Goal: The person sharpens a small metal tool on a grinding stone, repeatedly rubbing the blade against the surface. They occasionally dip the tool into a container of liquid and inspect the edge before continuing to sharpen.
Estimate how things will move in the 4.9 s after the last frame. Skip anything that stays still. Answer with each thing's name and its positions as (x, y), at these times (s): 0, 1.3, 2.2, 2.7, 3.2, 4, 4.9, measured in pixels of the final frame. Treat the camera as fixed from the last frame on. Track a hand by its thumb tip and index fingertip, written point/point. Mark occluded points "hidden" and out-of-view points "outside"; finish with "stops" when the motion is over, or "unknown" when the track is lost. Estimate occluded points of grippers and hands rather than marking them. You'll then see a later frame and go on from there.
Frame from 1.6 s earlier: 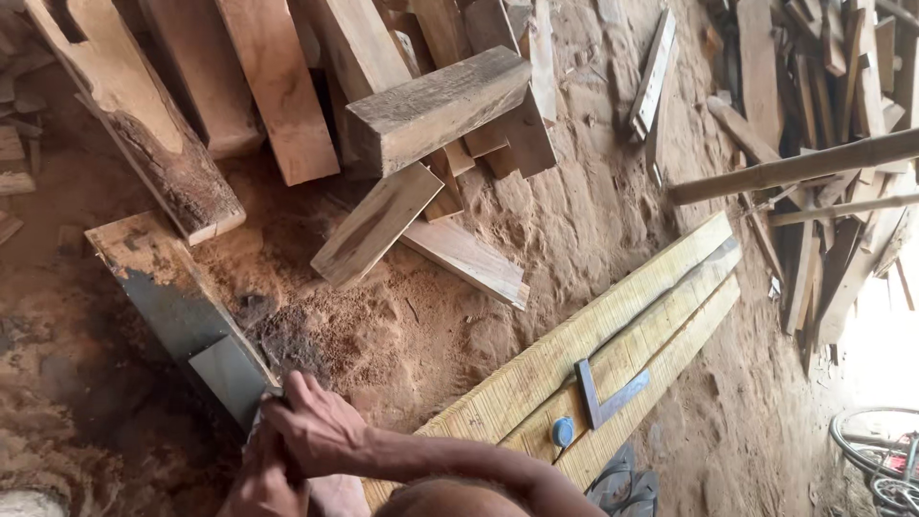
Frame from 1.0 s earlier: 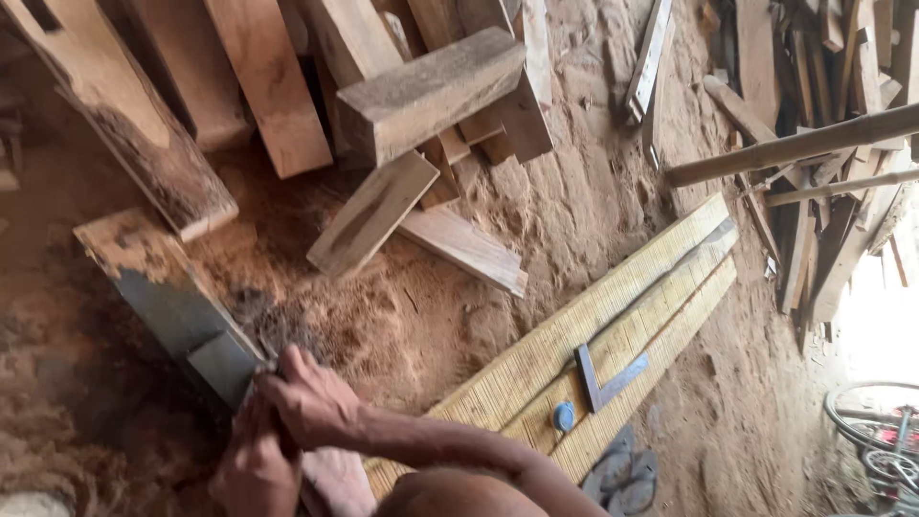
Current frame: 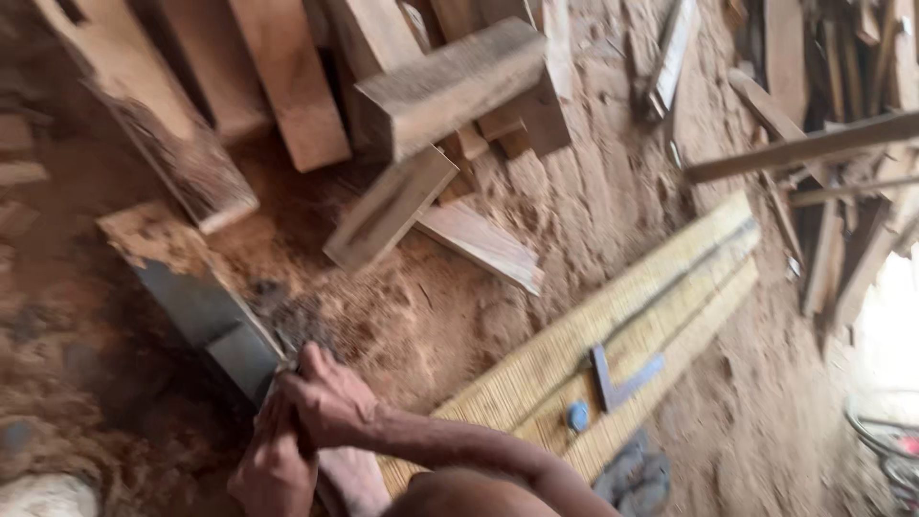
metal planer blade in sharpening holder: (286, 368) (307, 333) (300, 309) (294, 309) (296, 286) hidden (313, 264)
left hand: (314, 414)/(285, 379) (293, 358)/(283, 328) (299, 338)/(290, 318) (293, 349)/(281, 316) (308, 329)/(301, 306) (334, 364)/(310, 337) (306, 292)/(306, 285)
right hand: (286, 413)/(273, 373) (294, 337)/(286, 322) (279, 317)/(283, 301) (274, 326)/(280, 303) (289, 308)/(301, 296) (316, 361)/(306, 345) (296, 267)/(291, 250)

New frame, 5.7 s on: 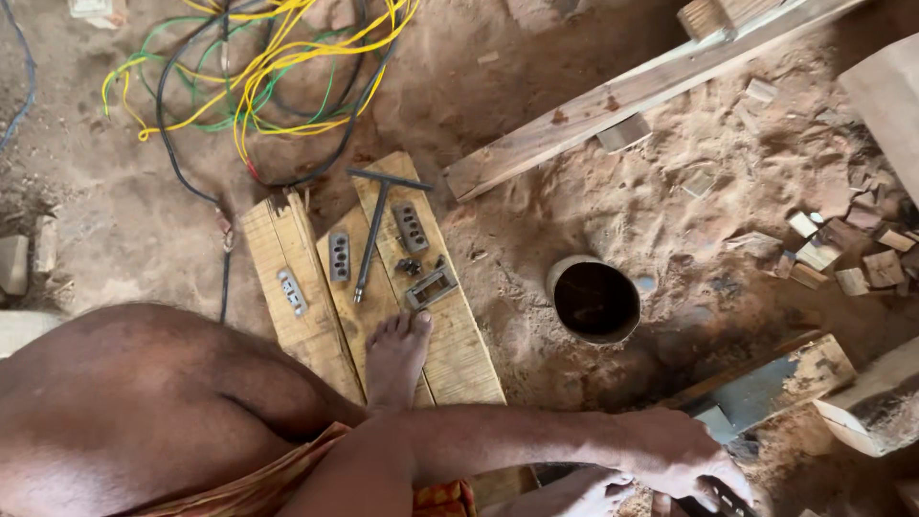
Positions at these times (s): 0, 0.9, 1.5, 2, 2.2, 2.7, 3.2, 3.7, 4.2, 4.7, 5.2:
metal planer blade in sharpening holder: (727, 497) (730, 492) (732, 492) (725, 481) (724, 482) (720, 483) (708, 490) (710, 491) (704, 482) (692, 475) (672, 469)
left hand: (712, 507)/(754, 498) (711, 484)/(749, 471) (709, 485)/(751, 470) (700, 475)/(735, 452) (702, 474)/(732, 453) (709, 470)/(737, 445) (710, 450)/(714, 442) (710, 442)/(705, 456) (699, 442)/(690, 445) (675, 450)/(691, 452) (659, 474)/(671, 456)
right hand: (706, 451)/(678, 420) (758, 505)/(716, 457) (753, 509)/(710, 458) (745, 504)/(710, 449) (746, 509)/(708, 448) (746, 510)/(708, 457) (748, 516)/(712, 461) outside/(706, 459) (743, 511)/(706, 458) (689, 479)/(689, 448) (714, 487)/(690, 461)

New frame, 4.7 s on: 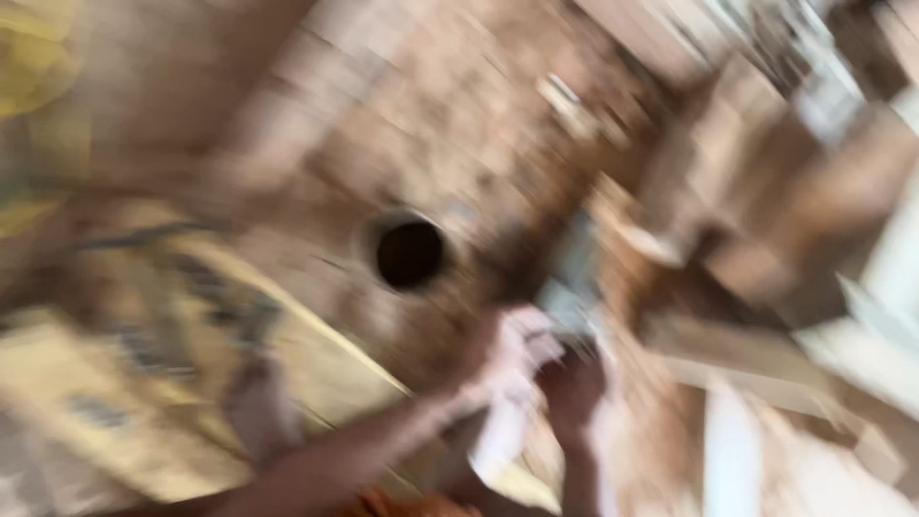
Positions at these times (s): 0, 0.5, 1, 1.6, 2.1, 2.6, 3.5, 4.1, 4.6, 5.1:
metal planer blade in sharpening holder: (569, 345) (554, 349) (556, 349) (550, 348) (548, 346) (554, 347) (556, 350) (555, 353) (551, 353) (560, 352)
left hand: (545, 334)/(559, 328) (544, 361)/(548, 340) (550, 362)/(553, 337) (540, 360)/(544, 337) (538, 362)/(540, 333) (538, 365)/(543, 338) (532, 367)/(545, 342) (535, 379)/(548, 343) (541, 377)/(548, 344) (545, 374)/(551, 342)
right hand: (569, 349)/(561, 323) (589, 343)/(566, 333) (582, 340)/(569, 334) (570, 340)/(561, 330) (568, 339)/(559, 325) (555, 341)/(557, 324) (549, 349)/(561, 324) (583, 341)/(564, 331) (583, 343)/(564, 331) (583, 355)/(573, 328)

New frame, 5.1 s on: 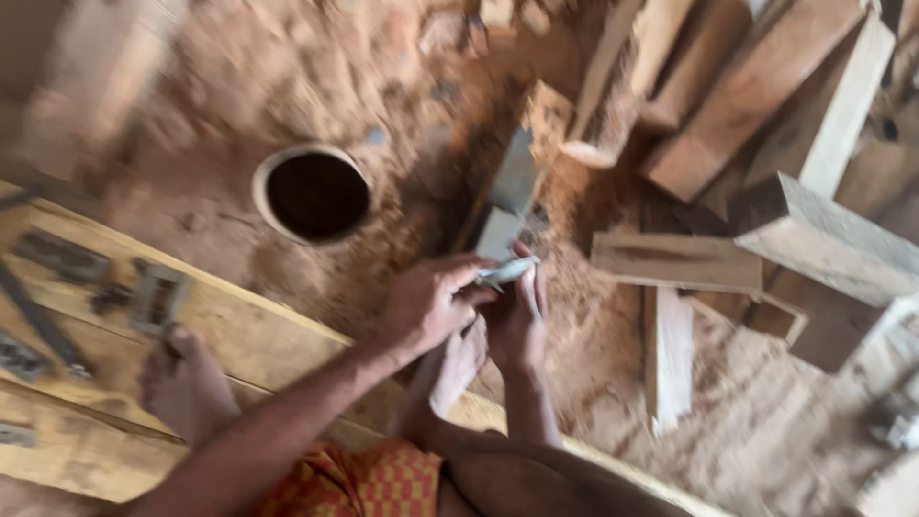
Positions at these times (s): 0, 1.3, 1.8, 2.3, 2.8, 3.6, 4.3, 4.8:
metal planer blade in sharpening holder: (503, 273) (523, 288) (543, 300) (538, 285) (548, 290) stops
left hand: (489, 298)/(492, 263) (497, 273)/(516, 280) (532, 280)/(529, 288) (438, 346)/(478, 312) (515, 238)/(530, 179) (304, 214)/(309, 218) (493, 262)/(504, 263) (245, 231)/(262, 224)
right hand: (526, 272)/(514, 246) (515, 293)/(533, 275) (522, 298)/(544, 277) (545, 297)/(564, 283) (553, 302)/(574, 287) (547, 298)/(565, 282) (553, 307)/(574, 293) (551, 305)/(568, 292)

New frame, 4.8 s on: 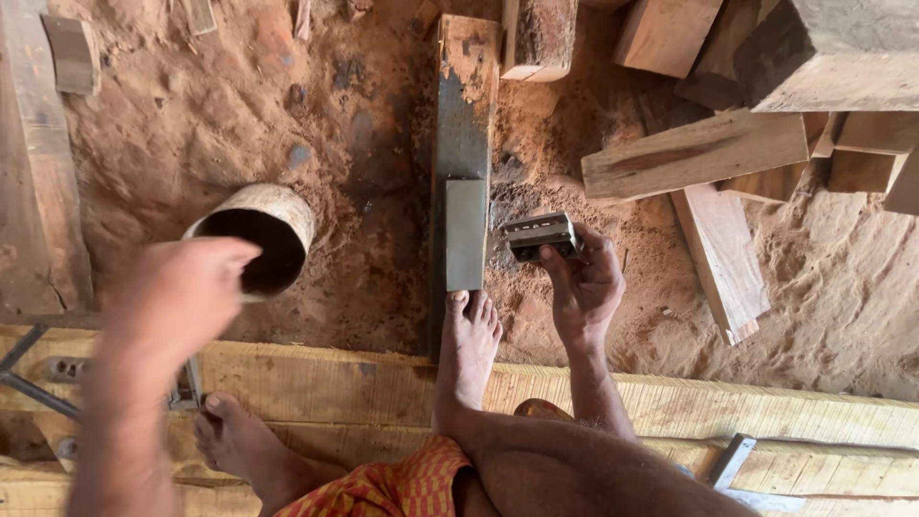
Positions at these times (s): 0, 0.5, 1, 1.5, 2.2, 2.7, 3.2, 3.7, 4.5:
metal planer blade in sharpening holder: (540, 237) (539, 241) (554, 237) (559, 234) (545, 235) (552, 242) (499, 246) (493, 247) (487, 247)
left hand: (220, 287)/(239, 272) (256, 257)/(265, 252) (452, 318)/(470, 271) (464, 242)/(473, 173) (459, 163)/(457, 117) (400, 123)/(441, 136) (466, 252)/(463, 232) (469, 256)/(471, 238) (459, 250)/(463, 231)
right hand: (552, 250)/(569, 229) (551, 256)/(569, 231) (562, 253)/(582, 230) (570, 244)/(587, 227) (552, 250)/(573, 224) (565, 257)/(584, 232) (517, 254)/(521, 231) (510, 255)/(509, 223) (498, 257)/(500, 226)

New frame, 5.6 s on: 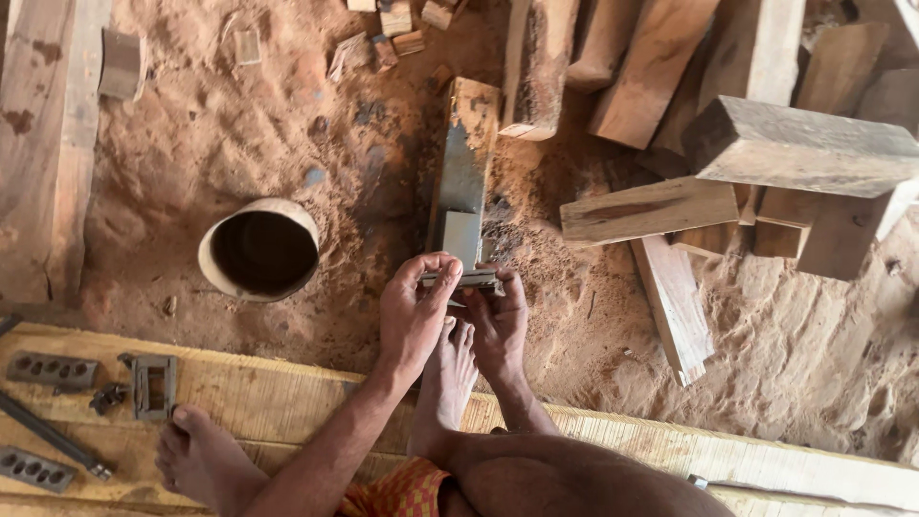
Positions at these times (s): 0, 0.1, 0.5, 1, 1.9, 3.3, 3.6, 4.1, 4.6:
metal planer blade in sharpening holder: (462, 281) (465, 284) (485, 299) (463, 312) (495, 257) (503, 262) (502, 261) (492, 278) (483, 281)
left hand: (456, 264)/(454, 264) (453, 270)/(453, 268) (482, 284)/(484, 263) (486, 321)/(487, 309) (469, 351)/(473, 281) (474, 377)/(476, 308) (474, 350)/(476, 298) (487, 378)/(475, 296) (471, 369)/(466, 295)
right hand: (471, 289)/(479, 267) (472, 294)/(485, 261) (484, 318)/(482, 287) (487, 320)/(469, 281) (498, 238)/(506, 231) (500, 247)/(506, 230) (493, 244)/(497, 243) (485, 258)/(487, 251) (478, 261)/(479, 253)

